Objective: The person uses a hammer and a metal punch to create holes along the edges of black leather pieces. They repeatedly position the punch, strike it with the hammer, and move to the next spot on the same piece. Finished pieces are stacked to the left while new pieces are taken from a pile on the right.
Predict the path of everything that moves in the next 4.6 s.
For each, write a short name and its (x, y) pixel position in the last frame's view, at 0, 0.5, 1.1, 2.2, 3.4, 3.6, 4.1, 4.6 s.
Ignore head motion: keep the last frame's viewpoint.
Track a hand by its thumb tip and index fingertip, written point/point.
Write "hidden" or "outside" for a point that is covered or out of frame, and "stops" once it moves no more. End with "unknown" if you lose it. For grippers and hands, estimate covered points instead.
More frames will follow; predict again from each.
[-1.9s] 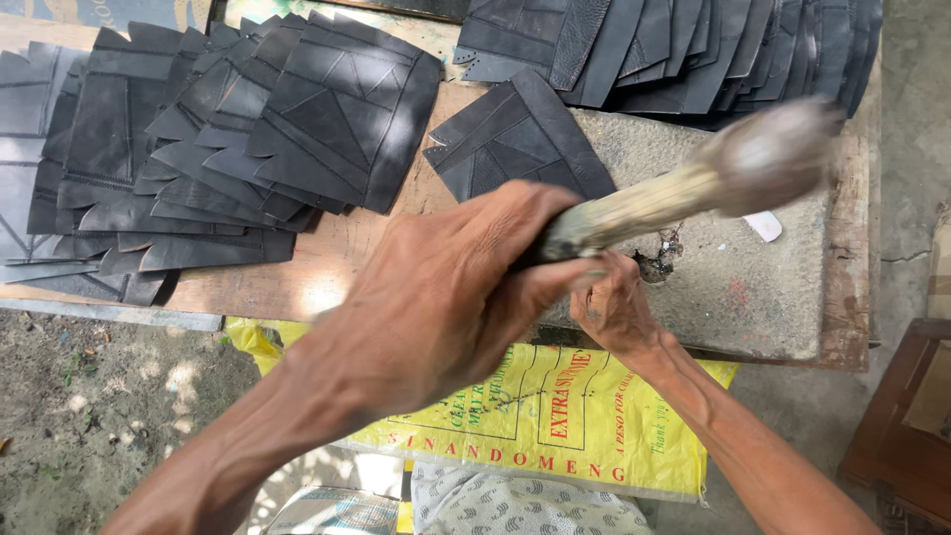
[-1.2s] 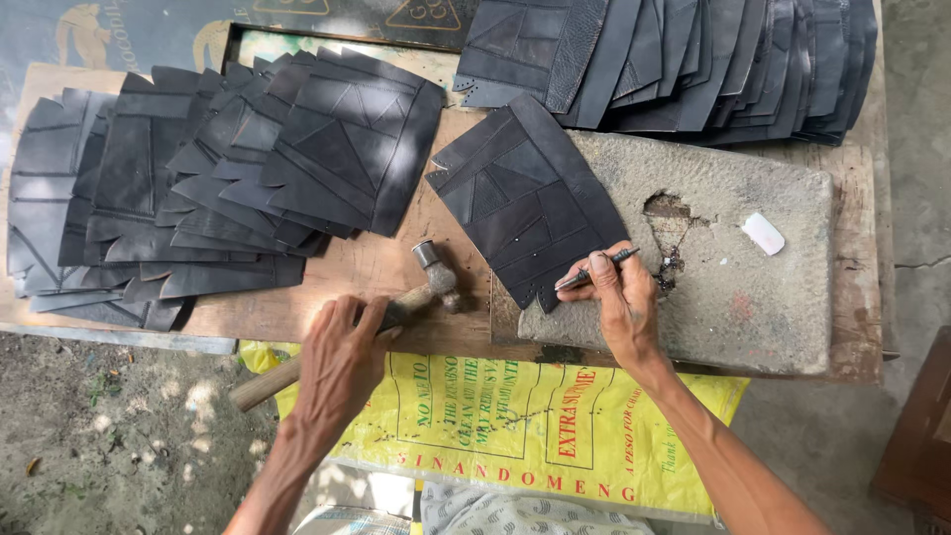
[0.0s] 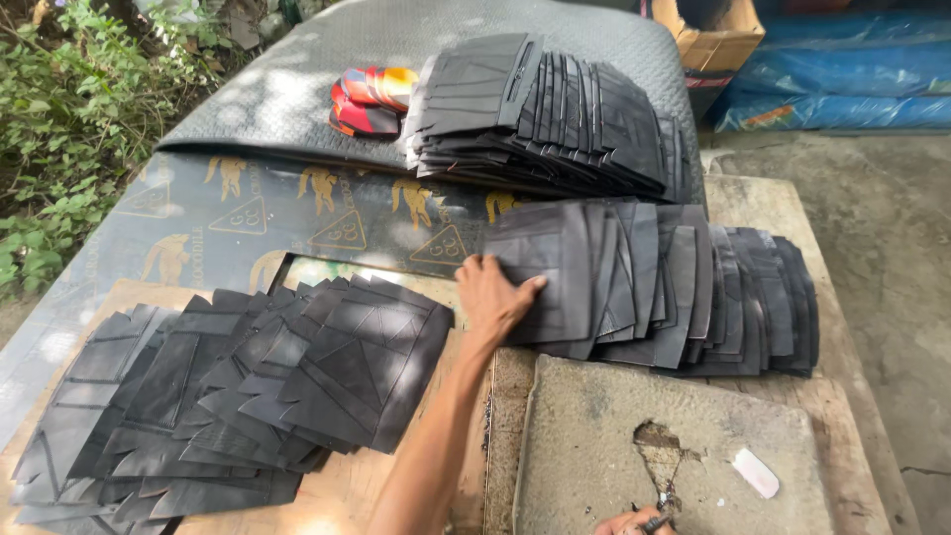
thin metal punch: (648, 526) (651, 519) (636, 520) (637, 531) outside outside outside outside
black patchwork leather piece: (538, 273) (581, 265) (575, 276) stops
black patchwork leather piece: (371, 361) (371, 361) (277, 397) (226, 468) (564, 470) (571, 471) (576, 461) (563, 475)
left hand: (542, 275)/(487, 255) (550, 278)/(520, 262) (352, 339)/(339, 323) (250, 384)/(257, 347) (475, 465)/(503, 429) (489, 457)/(510, 421) (497, 450)/(513, 417) outside
right hand: (611, 494)/(605, 504) (613, 486)/(609, 498) (642, 498)/(630, 509) (645, 513)/(627, 510) outside outside outside outside

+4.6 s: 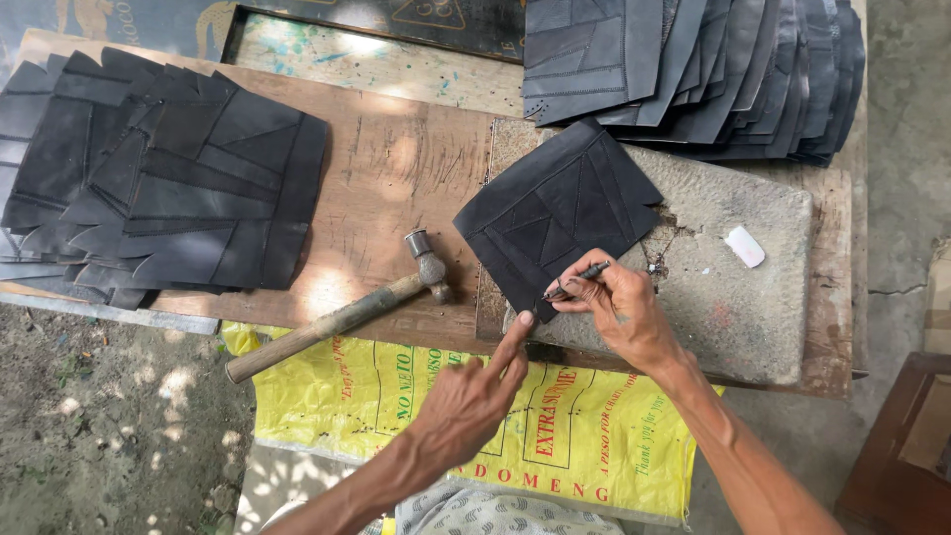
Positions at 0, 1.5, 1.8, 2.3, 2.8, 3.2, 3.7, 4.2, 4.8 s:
wooden-handled ball-peen hammer: (349, 315) (344, 325) (395, 318) (494, 303) (448, 329) (424, 317) (431, 313) (437, 320) (465, 327)
left hand: (480, 391)/(507, 353) (408, 305)/(382, 288) (448, 325)/(429, 314) (571, 314)/(549, 276) (528, 322)/(494, 324) (488, 316)/(461, 322) (496, 318)/(471, 321) (509, 327)/(492, 315) (529, 339)/(493, 334)
right hand: (569, 280)/(564, 288) (559, 289)/(556, 291) (559, 287)/(553, 288) (558, 296)/(560, 294) (556, 291)/(557, 282) (567, 296)/(564, 300) (569, 301)/(558, 299) (557, 306)/(557, 302) (572, 299)/(566, 301)

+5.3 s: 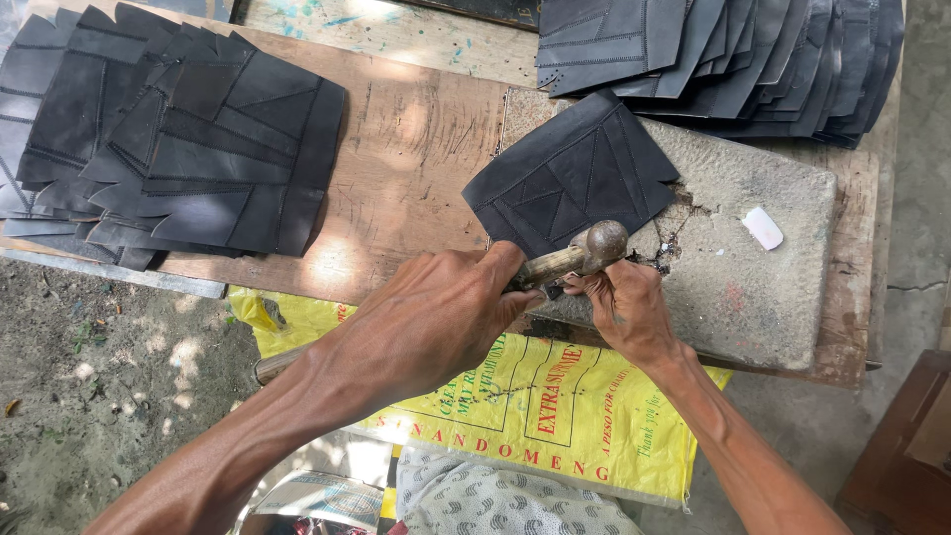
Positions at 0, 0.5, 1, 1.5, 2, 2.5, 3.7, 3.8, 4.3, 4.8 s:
wooden-handled ball-peen hammer: (468, 294) (515, 283) (469, 280) (576, 281) (472, 271) (469, 272) (464, 277) (446, 285) (474, 252) (450, 210)
thin metal punch: hidden hidden (591, 264) hidden hidden hidden (577, 264) (592, 250) (586, 257) (565, 266)
left hand: (530, 309)/(498, 302) (584, 289)/(552, 276) (524, 295)/(490, 291) (606, 309)/(593, 269) (524, 290)/(488, 292) (516, 290)/(488, 289) (497, 298)/(474, 297) (493, 283)/(470, 275) (511, 257)/(488, 240) (512, 224)/(466, 229)
right hand: (577, 276)/(572, 268) (576, 282)/(574, 280) (581, 268)/(572, 264) (582, 283)/(577, 275) (571, 256)/(560, 259) (577, 253)/(556, 259) (582, 246)/(567, 240) (588, 241)/(583, 244) (576, 256)/(572, 260) (562, 271)/(551, 274)

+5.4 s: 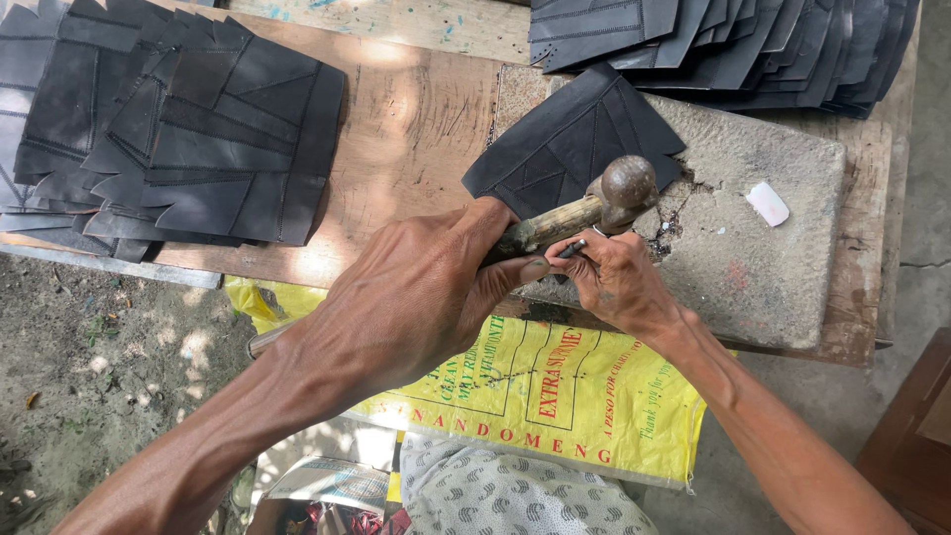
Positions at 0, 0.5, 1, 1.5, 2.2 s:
wooden-handled ball-peen hammer: (483, 253) (501, 275) (448, 268) (444, 266) (450, 261)
thin metal punch: (569, 250) (588, 244) (609, 239) (594, 250) (587, 258)
left hand: (533, 275)/(482, 268) (562, 286)/(527, 275) (497, 275)/(473, 282) (490, 277)/(458, 283) (491, 274)/(460, 278)
right hand: (555, 260)/(557, 258) (556, 270)/(555, 254) (601, 232)/(590, 237) (586, 250)/(578, 250) (575, 262)/(569, 263)

